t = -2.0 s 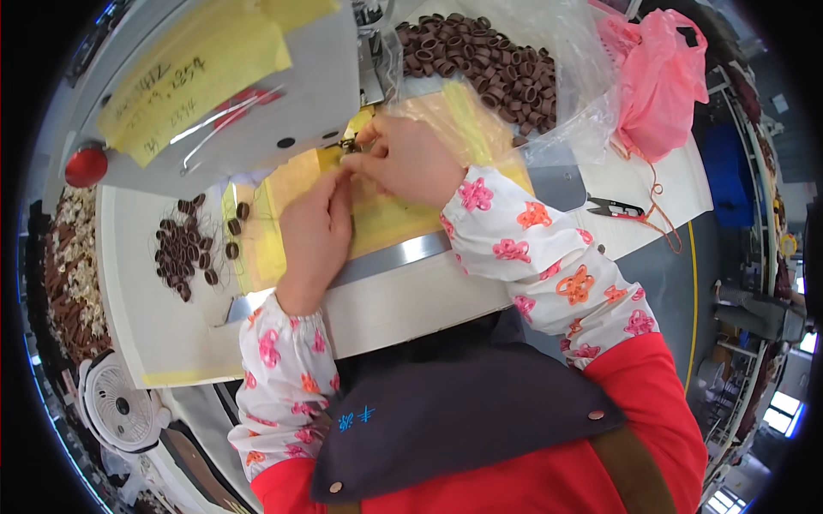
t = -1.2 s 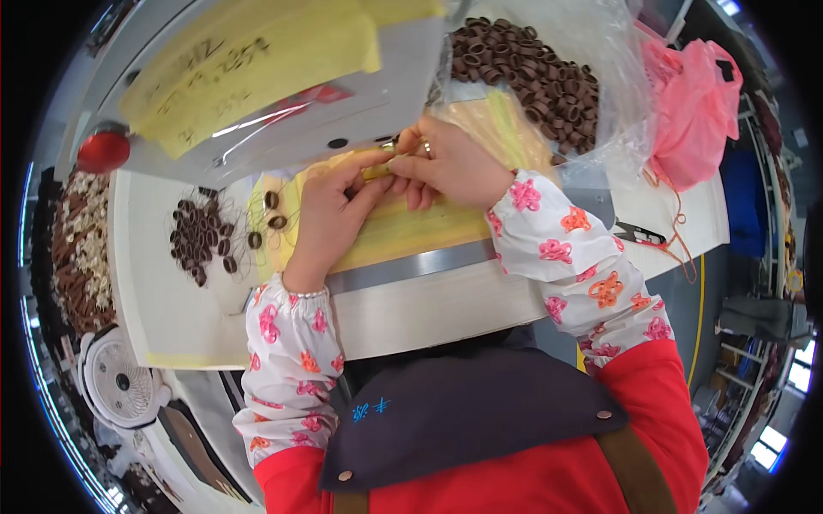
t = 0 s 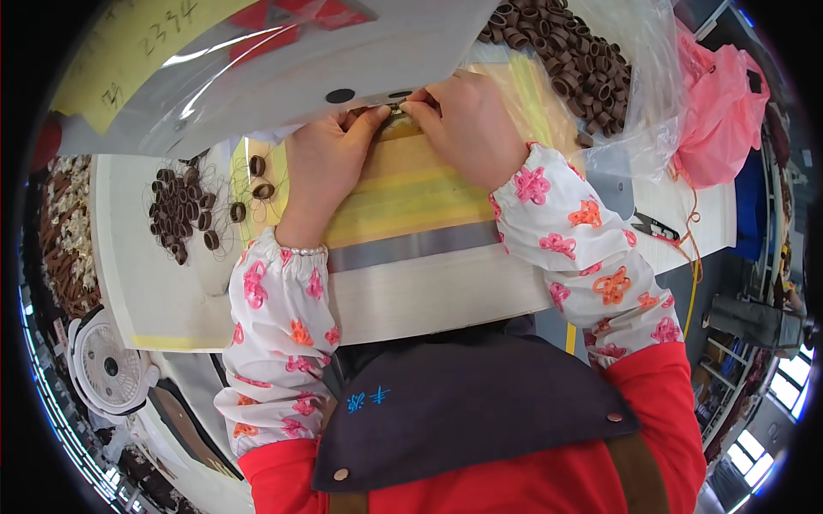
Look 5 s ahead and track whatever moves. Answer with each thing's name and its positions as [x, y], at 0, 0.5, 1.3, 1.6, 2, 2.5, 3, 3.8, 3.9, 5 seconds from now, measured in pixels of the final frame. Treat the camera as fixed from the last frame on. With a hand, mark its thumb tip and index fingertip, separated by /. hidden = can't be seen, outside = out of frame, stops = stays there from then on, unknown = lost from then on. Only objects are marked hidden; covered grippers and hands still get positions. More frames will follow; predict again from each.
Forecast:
small brown leather loop: [395, 109] [396, 106] [370, 135] [309, 161] [265, 210] stops
small brown leather loop: hidden hidden hidden hidden hidden [403, 126] [382, 133] [397, 126] [393, 119] [395, 106]
left hand: [388, 112]/[369, 125] [385, 107]/[369, 115] [363, 152]/[342, 174] [279, 162]/[280, 168] [378, 130]/[366, 100] [394, 132]/[388, 127] [400, 137]/[394, 130] [389, 132]/[381, 128] [390, 128]/[381, 121] [384, 108]/[369, 106]
right hand: [414, 107]/[423, 101] [411, 103]/[423, 99] [459, 66]/[472, 61] [524, 46]/[544, 38] [535, 47]/[535, 34] [417, 130]/[410, 116] [414, 145]/[392, 112] [410, 131]/[413, 113] [409, 124]/[412, 109] [411, 102]/[419, 92]

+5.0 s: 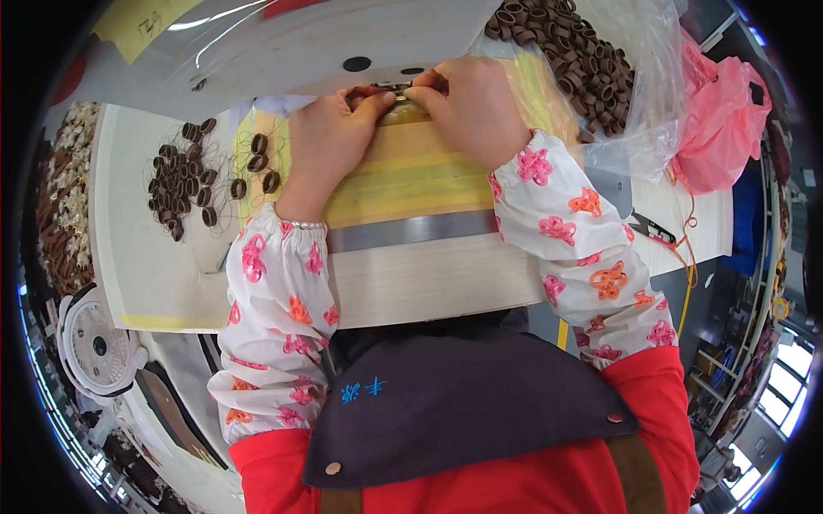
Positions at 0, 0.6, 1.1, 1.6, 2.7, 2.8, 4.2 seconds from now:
small brown leather loop: [400, 94] [400, 91] [425, 147] [414, 122] [400, 96] stops
left hand: [389, 95]/[375, 93] [388, 94]/[371, 97] [419, 165]/[422, 156] [387, 124]/[388, 111] [389, 98]/[366, 119] [388, 99]/[369, 112] [391, 110]/[374, 121]
right hand: [416, 91]/[425, 82] [416, 90]/[428, 91] [411, 125]/[414, 116] [420, 131]/[420, 124] [417, 93]/[424, 91] [417, 94]/[424, 91] [432, 79]/[440, 71]

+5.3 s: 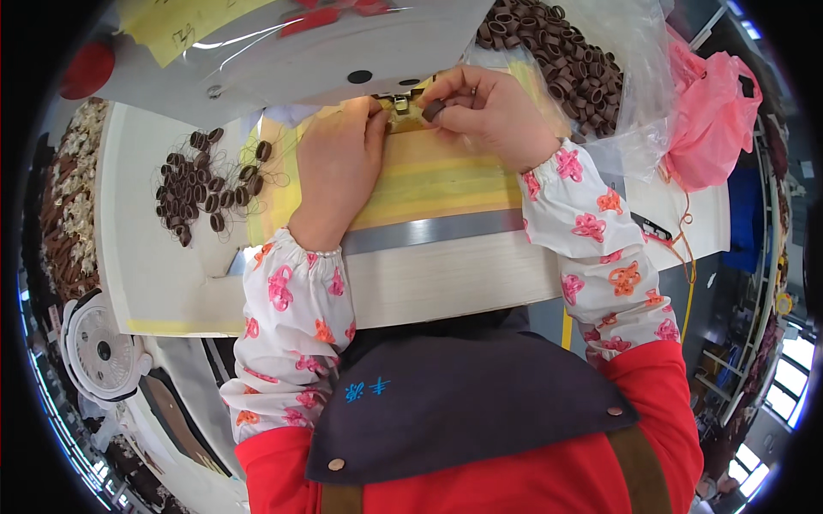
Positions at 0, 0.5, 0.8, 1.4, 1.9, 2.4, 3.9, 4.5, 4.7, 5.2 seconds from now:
small brown leather loop: [433, 111] [410, 132] [413, 130] [402, 105] [399, 103] [393, 103] hidden [284, 165] stops
small brown leather loop: hidden hidden hidden hidden hidden hidden [424, 179] [390, 120] [398, 115] [403, 108]
left hand: [383, 112]/[370, 109] [412, 134]/[400, 139] [400, 137]/[393, 132] [395, 111]/[382, 110] [389, 105]/[376, 107] [382, 108]/[366, 111] [385, 134]/[397, 126] [393, 130]/[389, 119] [388, 125]/[372, 124] [390, 112]/[372, 134]
right hand: [443, 113]/[428, 98] [415, 138]/[408, 122] [412, 138]/[413, 124] [417, 106]/[421, 98] [416, 101]/[422, 95] [411, 100]/[418, 93] [404, 193]/[411, 178] [406, 123]/[419, 116] [412, 114]/[421, 104] [421, 107]/[428, 104]

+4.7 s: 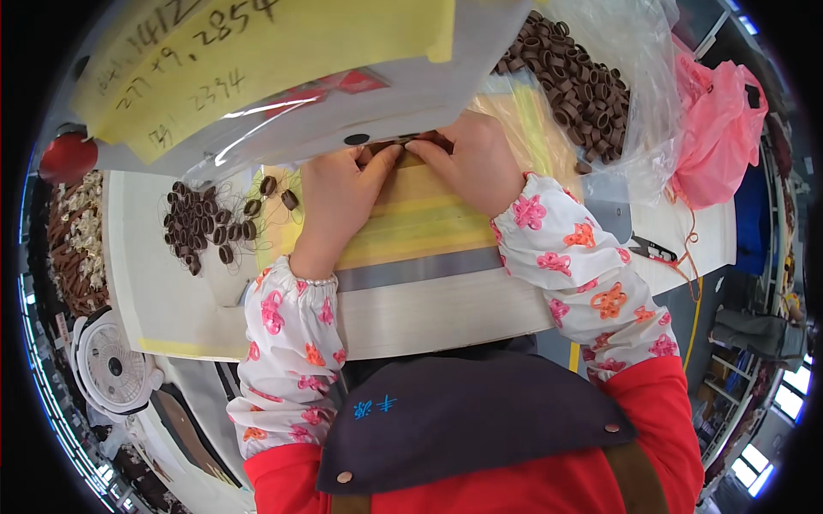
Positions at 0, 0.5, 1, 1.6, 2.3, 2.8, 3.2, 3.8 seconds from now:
small brown leather loop: [403, 146] [408, 140] [405, 138] [403, 137] [388, 154] [266, 186] stops
small brown leather loop: hidden hidden hidden hidden hidden hidden [510, 45] [480, 63]
left hand: [393, 154]/[377, 152] [395, 142]/[378, 163] [392, 137]/[383, 143] [396, 137]/[378, 147] [376, 179]/[363, 192] [346, 177]/[340, 153] [379, 150]/[371, 139] [381, 154]/[373, 146]
right hand: [417, 145]/[425, 135] [426, 137]/[432, 134] [425, 136]/[433, 132] [417, 133]/[427, 131] [419, 134]/[428, 126] [502, 36]/[512, 23] [514, 42]/[516, 32] [487, 65]/[487, 51]

